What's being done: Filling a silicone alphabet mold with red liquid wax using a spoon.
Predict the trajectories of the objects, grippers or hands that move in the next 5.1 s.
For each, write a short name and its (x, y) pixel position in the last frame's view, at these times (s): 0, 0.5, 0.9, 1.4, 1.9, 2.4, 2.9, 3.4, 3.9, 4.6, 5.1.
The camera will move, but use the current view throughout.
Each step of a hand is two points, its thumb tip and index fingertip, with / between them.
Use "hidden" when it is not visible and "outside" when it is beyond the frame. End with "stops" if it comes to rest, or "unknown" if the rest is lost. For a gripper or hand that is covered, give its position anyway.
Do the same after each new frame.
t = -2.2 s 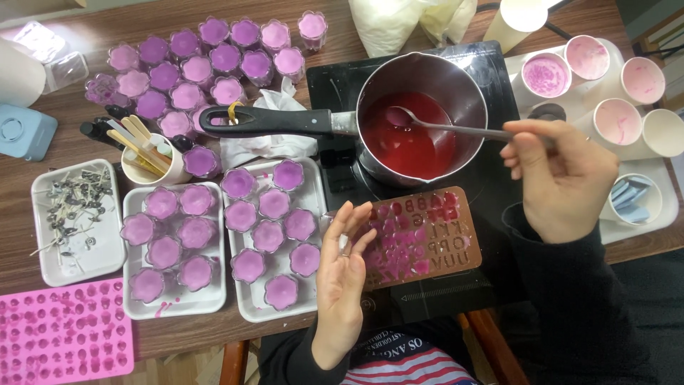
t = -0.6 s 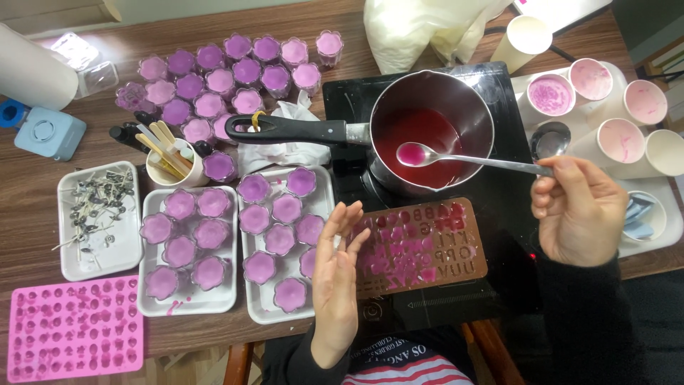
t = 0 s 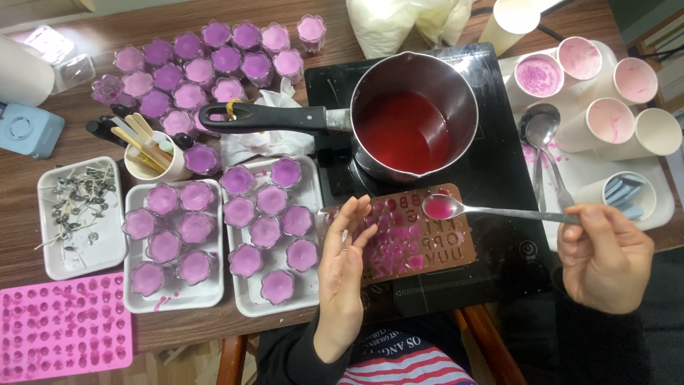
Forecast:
long-handled metal spoon: (502, 212) (500, 230) (504, 231) (510, 233) (513, 233) (525, 201) (477, 134) (473, 116) (443, 146) (455, 141) (517, 188)
left hand: (354, 244)/(353, 201) (352, 242)/(348, 200) (350, 242)/(347, 199) (348, 244)/(345, 199) (349, 245)/(344, 199) (349, 244)/(345, 199) (352, 240)/(350, 197) (352, 238)/(348, 195) (348, 238)/(345, 195) (356, 241)/(353, 199) (380, 244)/(375, 199)
right hand: (591, 211)/(574, 215) (576, 228)/(561, 231) (582, 228)/(565, 233) (587, 230)/(570, 235) (594, 229)/(577, 236) (628, 198)/(605, 204) (554, 127)/(533, 138) (522, 117)/(505, 122) (497, 124)/(480, 132) (538, 137)/(519, 142) (616, 184)/(589, 196)

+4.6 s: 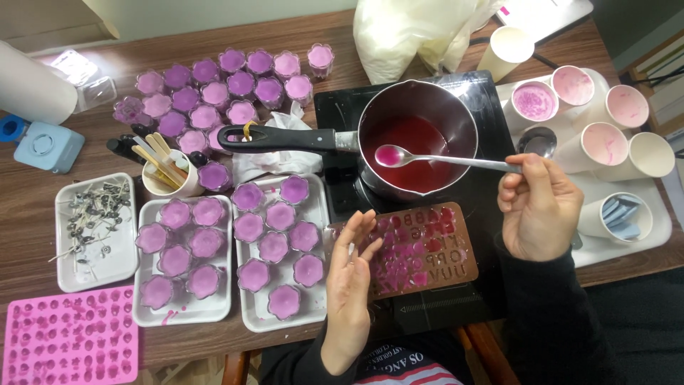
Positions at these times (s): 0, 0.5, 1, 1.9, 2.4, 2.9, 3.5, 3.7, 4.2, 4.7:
long-handled metal spoon: (455, 160) (515, 206) (515, 240) (528, 244) (542, 206) (459, 152) (463, 139) (450, 165) (451, 158) (508, 181)
left hand: (362, 256)/(359, 215) (384, 258)/(379, 216) (381, 254)/(375, 212) (376, 253)/(370, 211) (373, 253)/(368, 210) (371, 249)/(366, 207) (337, 243)/(334, 202) (332, 244)/(329, 203) (335, 248)/(331, 205) (391, 256)/(383, 212)
right hand: (534, 158)/(516, 162) (610, 203)/(584, 215) (595, 232)/(575, 241) (613, 234)/(587, 244) (647, 196)/(617, 209) (521, 147)/(497, 154) (513, 131)/(494, 138) (507, 140)/(488, 152) (530, 145)/(510, 154) (606, 176)/(577, 188)

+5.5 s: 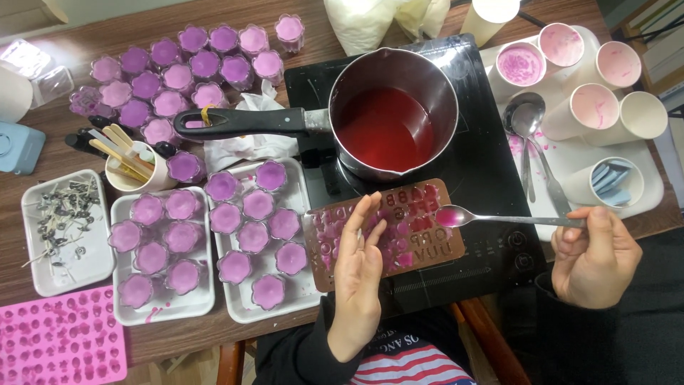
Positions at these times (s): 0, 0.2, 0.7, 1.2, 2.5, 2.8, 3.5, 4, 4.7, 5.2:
long-handled metal spoon: (513, 219) (515, 220) (521, 222) (523, 222) (492, 115) (460, 101) (430, 131) (428, 113) (449, 130) (498, 155)
left hand: (373, 244)/(367, 198) (372, 243)/(366, 198) (366, 244)/(362, 198) (364, 244)/(358, 198) (339, 246)/(332, 198) (336, 245)/(329, 199) (334, 246)/(328, 198) (333, 248)/(326, 200) (340, 250)/(334, 203) (366, 249)/(361, 202)
right hand: (601, 210)/(574, 221) (603, 210)/(574, 223) (606, 212)/(576, 225) (608, 213)/(578, 226) (604, 97)/(567, 122) (535, 81)/(504, 99) (483, 92)/(464, 110) (483, 88)/(465, 100) (530, 105)/(511, 119) (590, 134)/(564, 153)

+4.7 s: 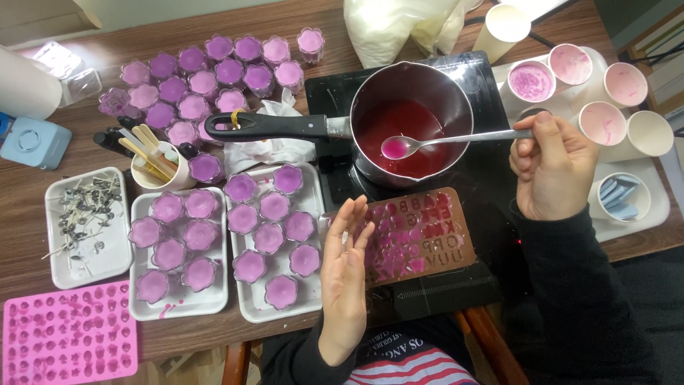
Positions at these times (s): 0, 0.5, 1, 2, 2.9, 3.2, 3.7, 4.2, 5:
long-handled metal spoon: (462, 138) (508, 164) (529, 218) (533, 218) (534, 219) (529, 219) (538, 214) (507, 227) (515, 235)
left hand: (356, 247)/(350, 203) (382, 247)/(377, 203) (383, 242)/(380, 199) (370, 244)/(365, 199) (365, 242)/(360, 197) (365, 241)/(360, 197) (360, 240)/(356, 197) stops
right hand: (542, 116)/(523, 129) (599, 145)/(574, 164) (614, 206)/(590, 217) (616, 200)/(590, 217) (614, 200)/(588, 217) (608, 199)/(583, 217) (624, 198)/(599, 217) (589, 199)/(565, 216) (593, 215)/(565, 230)

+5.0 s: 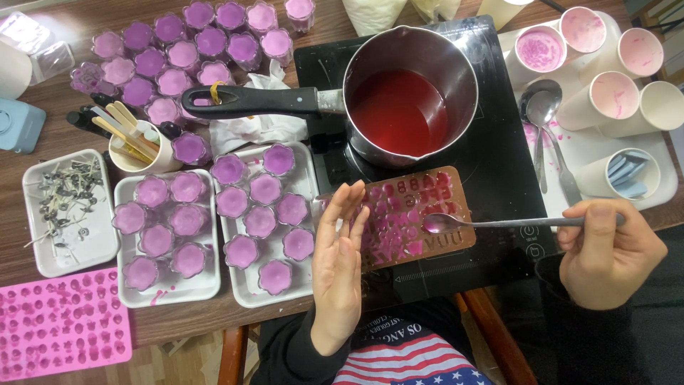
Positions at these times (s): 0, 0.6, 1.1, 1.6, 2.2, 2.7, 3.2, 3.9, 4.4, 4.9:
long-handled metal spoon: (515, 222) (536, 207) (504, 102) (446, 114) (451, 123) (487, 142) (515, 191) (511, 217) stops
left hand: (347, 235)/(345, 187) (345, 235)/(342, 187) (342, 236)/(340, 188) (337, 237)/(334, 188) (346, 237)/(342, 190) (360, 240)/(356, 192) (364, 236)/(362, 188) (370, 233)/(365, 186) (363, 235)/(359, 187) (360, 236)/(356, 188)
right hand: (599, 201)/(568, 218) (647, 176)/(613, 200) (622, 91)/(578, 119) (515, 89)/(492, 106) (540, 101)/(519, 114) (590, 122)/(561, 141) (610, 171)/(581, 191) (596, 197)/(571, 212) stops

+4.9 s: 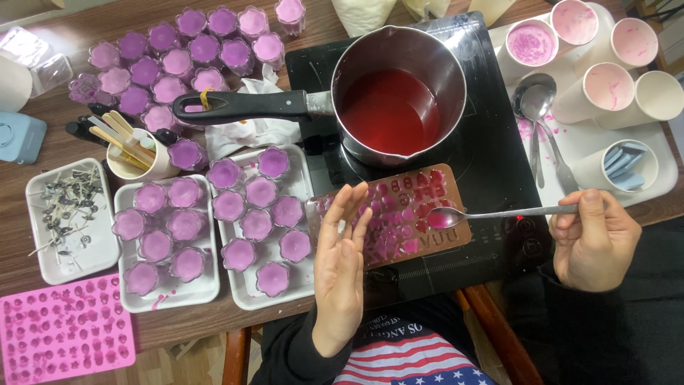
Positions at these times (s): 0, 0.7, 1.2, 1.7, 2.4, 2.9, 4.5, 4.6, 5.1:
long-handled metal spoon: (507, 213) (515, 213) (520, 214) (517, 216) (519, 215) (527, 215) (518, 238) (533, 235) (483, 121)
right hand: (592, 190)/(566, 209) (607, 192)/(577, 210) (614, 193)/(582, 211) (605, 193)/(576, 212) (614, 193)/(583, 212) (620, 194)/(589, 213) (623, 253)/(607, 247) (647, 244)/(624, 246) (588, 114)/(553, 123)

